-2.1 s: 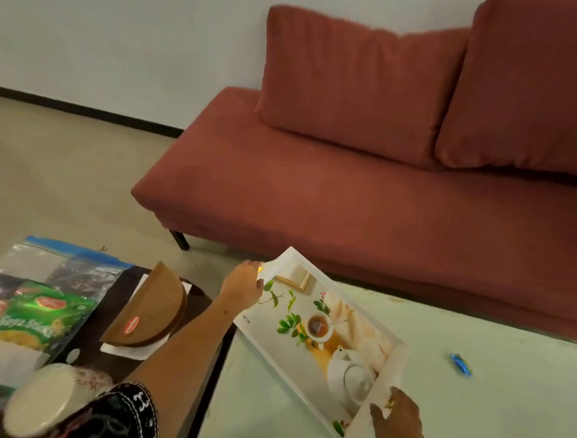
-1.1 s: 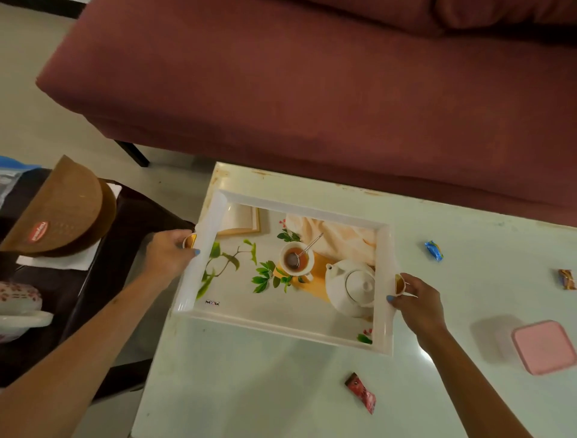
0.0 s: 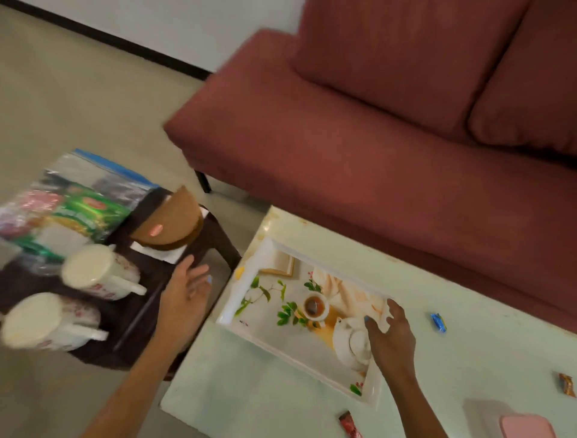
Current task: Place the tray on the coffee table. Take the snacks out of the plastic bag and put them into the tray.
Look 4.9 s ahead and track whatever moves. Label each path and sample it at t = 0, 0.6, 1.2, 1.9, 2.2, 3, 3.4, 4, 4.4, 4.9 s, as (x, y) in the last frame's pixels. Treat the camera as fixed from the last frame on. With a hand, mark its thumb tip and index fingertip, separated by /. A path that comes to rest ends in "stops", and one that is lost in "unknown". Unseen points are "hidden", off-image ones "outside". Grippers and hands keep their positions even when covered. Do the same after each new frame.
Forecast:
clear zip bag with blue seal: (77, 208) (77, 208) (72, 206) (48, 134) (16, 38) (287, 324) (298, 372) (294, 367) (291, 366) (303, 381)
black and orange snack packet: (27, 212) (27, 212) (27, 212) outside outside hidden hidden hidden (294, 351) (297, 363)
green Soya Sticks packet: (79, 219) (79, 219) (79, 219) (47, 170) (22, 111) hidden hidden hidden hidden (272, 424)
left hand: (201, 284)/(188, 257) outside (7, 236)/(1, 258) (11, 211)/(5, 206) outside (312, 289)/(295, 297) (327, 322)/(309, 335) (302, 324)/(290, 322) (300, 330)/(277, 311) (250, 340)/(257, 324)
right hand: (365, 313)/(385, 295) (117, 215)/(139, 196) (112, 194)/(151, 196) (69, 107)/(45, 94) (44, 25)/outside (317, 282)/(307, 299) (329, 324)/(317, 322) (319, 329)/(308, 347) (325, 333)/(325, 341) (383, 358)/(368, 329)

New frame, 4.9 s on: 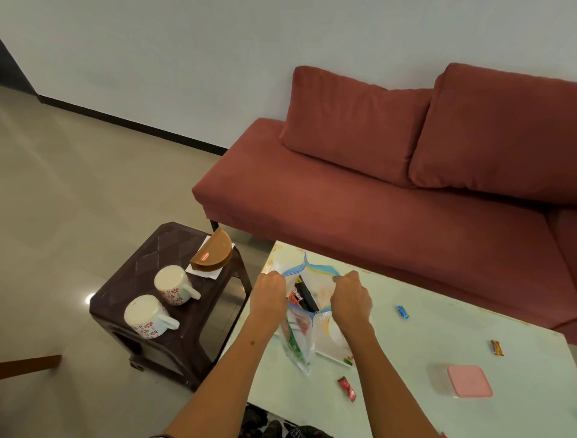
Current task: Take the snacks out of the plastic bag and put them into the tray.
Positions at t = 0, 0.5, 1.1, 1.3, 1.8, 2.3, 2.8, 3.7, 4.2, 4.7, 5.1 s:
clear zip bag with blue seal: (307, 312) (324, 314) (334, 311) (333, 307) (332, 300) (323, 297) (333, 298) (352, 301) (320, 286) (319, 286) (324, 279)
black and orange snack packet: (303, 295) (316, 302) (315, 303) (317, 295) (393, 251) (373, 317) (367, 338) (365, 343) stops
green Soya Sticks packet: (293, 336) hidden hidden hidden (315, 309) (303, 307) (314, 309) (322, 310) (401, 262) (353, 298) (365, 308)
left hand: (279, 289)/(281, 283) (309, 287)/(307, 271) (312, 285)/(309, 269) (317, 285)/(310, 271) (306, 282)/(306, 264) (291, 281)/(292, 262) (305, 282)/(304, 264) (321, 286)/(320, 264) (290, 278)/(290, 259) (287, 280)/(286, 261) (295, 272)/(296, 253)
right hand: (344, 292)/(337, 283) (351, 301)/(346, 293) (319, 304)/(325, 313) (326, 293)/(329, 300) (423, 225)/(426, 224) (390, 318)/(380, 311) (381, 327)/(384, 333) (326, 299)/(330, 306) (412, 246)/(422, 240) (375, 295)/(366, 293) (381, 294)/(378, 296)

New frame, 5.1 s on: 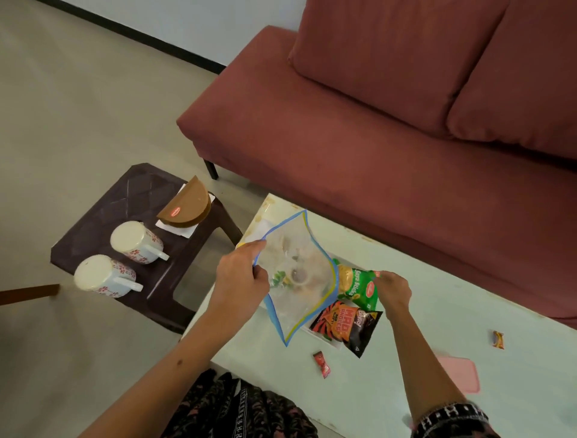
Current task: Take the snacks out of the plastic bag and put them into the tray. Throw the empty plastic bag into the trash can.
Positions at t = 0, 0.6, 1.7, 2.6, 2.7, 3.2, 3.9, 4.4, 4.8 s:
clear zip bag with blue seal: (296, 275) (327, 300) outside outside outside outside outside outside outside
left hand: (257, 264)/(264, 236) (309, 287)/(299, 297) outside outside outside outside outside outside outside
right hand: (375, 280)/(372, 281) (336, 292)/(323, 278) outside outside outside outside outside outside outside

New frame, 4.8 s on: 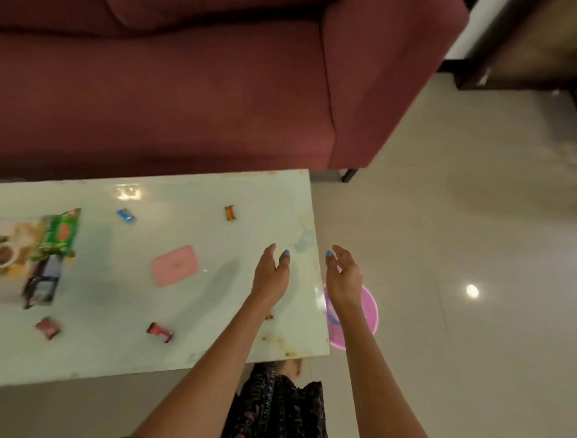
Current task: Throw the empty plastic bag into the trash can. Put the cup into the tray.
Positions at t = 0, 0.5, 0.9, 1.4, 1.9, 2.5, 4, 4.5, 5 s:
left hand: (281, 249)/(271, 241) (50, 264)/(57, 252) outside outside outside outside outside outside outside
right hand: (327, 251)/(329, 244) (119, 249)/(140, 231) outside outside outside outside outside outside outside

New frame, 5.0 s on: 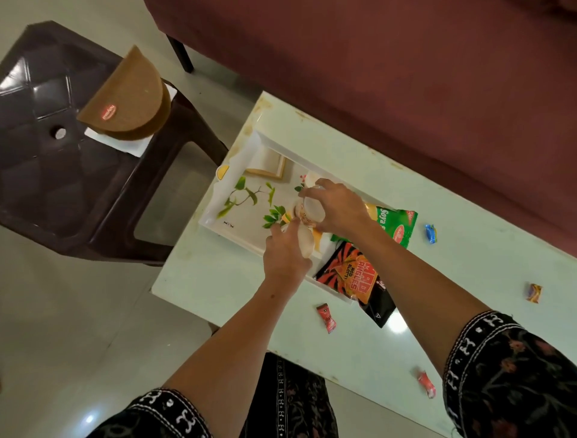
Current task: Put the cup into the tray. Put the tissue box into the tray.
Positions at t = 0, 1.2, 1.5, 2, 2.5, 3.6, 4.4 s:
brown semicircular tissue holder: (128, 98) (128, 98) (128, 98) (114, 89) (208, 145) (254, 199) (255, 201)
white paper tissues: (119, 142) (119, 142) (119, 142) (119, 142) (119, 142) (119, 142) (143, 115)
left hand: (307, 261)/(295, 218) (83, 176)/(72, 156) (58, 159)/(57, 144) (74, 117)/(65, 88) (175, 170)/(177, 162) (235, 212)/(231, 199) (107, 116)/(96, 109)
right hand: (317, 229)/(302, 193) (127, 145)/(145, 142) (127, 114)/(159, 122) (94, 94)/(99, 94) (169, 127)/(202, 127) (250, 210)/(265, 201) (133, 127)/(156, 132)

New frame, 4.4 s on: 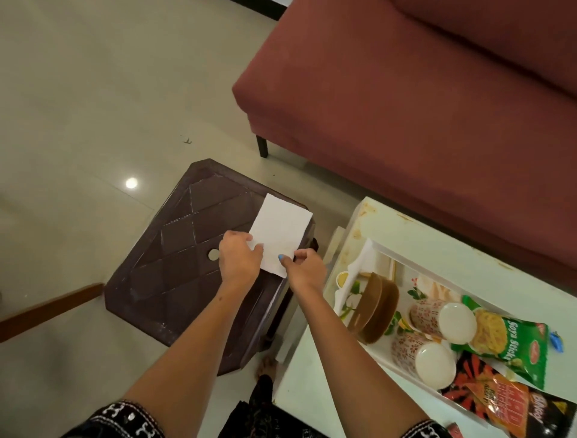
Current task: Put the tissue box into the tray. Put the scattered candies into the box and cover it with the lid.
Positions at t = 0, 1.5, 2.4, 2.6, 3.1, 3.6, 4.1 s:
white paper tissues: (279, 233) (384, 310) (378, 318) stops
left hand: (260, 243)/(247, 234) (378, 338)/(376, 327) (352, 378)/(344, 357) (338, 396)/(329, 382) (345, 324)/(341, 321) (348, 284)/(336, 271) (351, 290)/(341, 275)
right hand: (283, 253)/(297, 253) (383, 348)/(386, 341) (415, 395)/(410, 385) outside outside (526, 389)/(508, 387) (540, 392)/(519, 390)

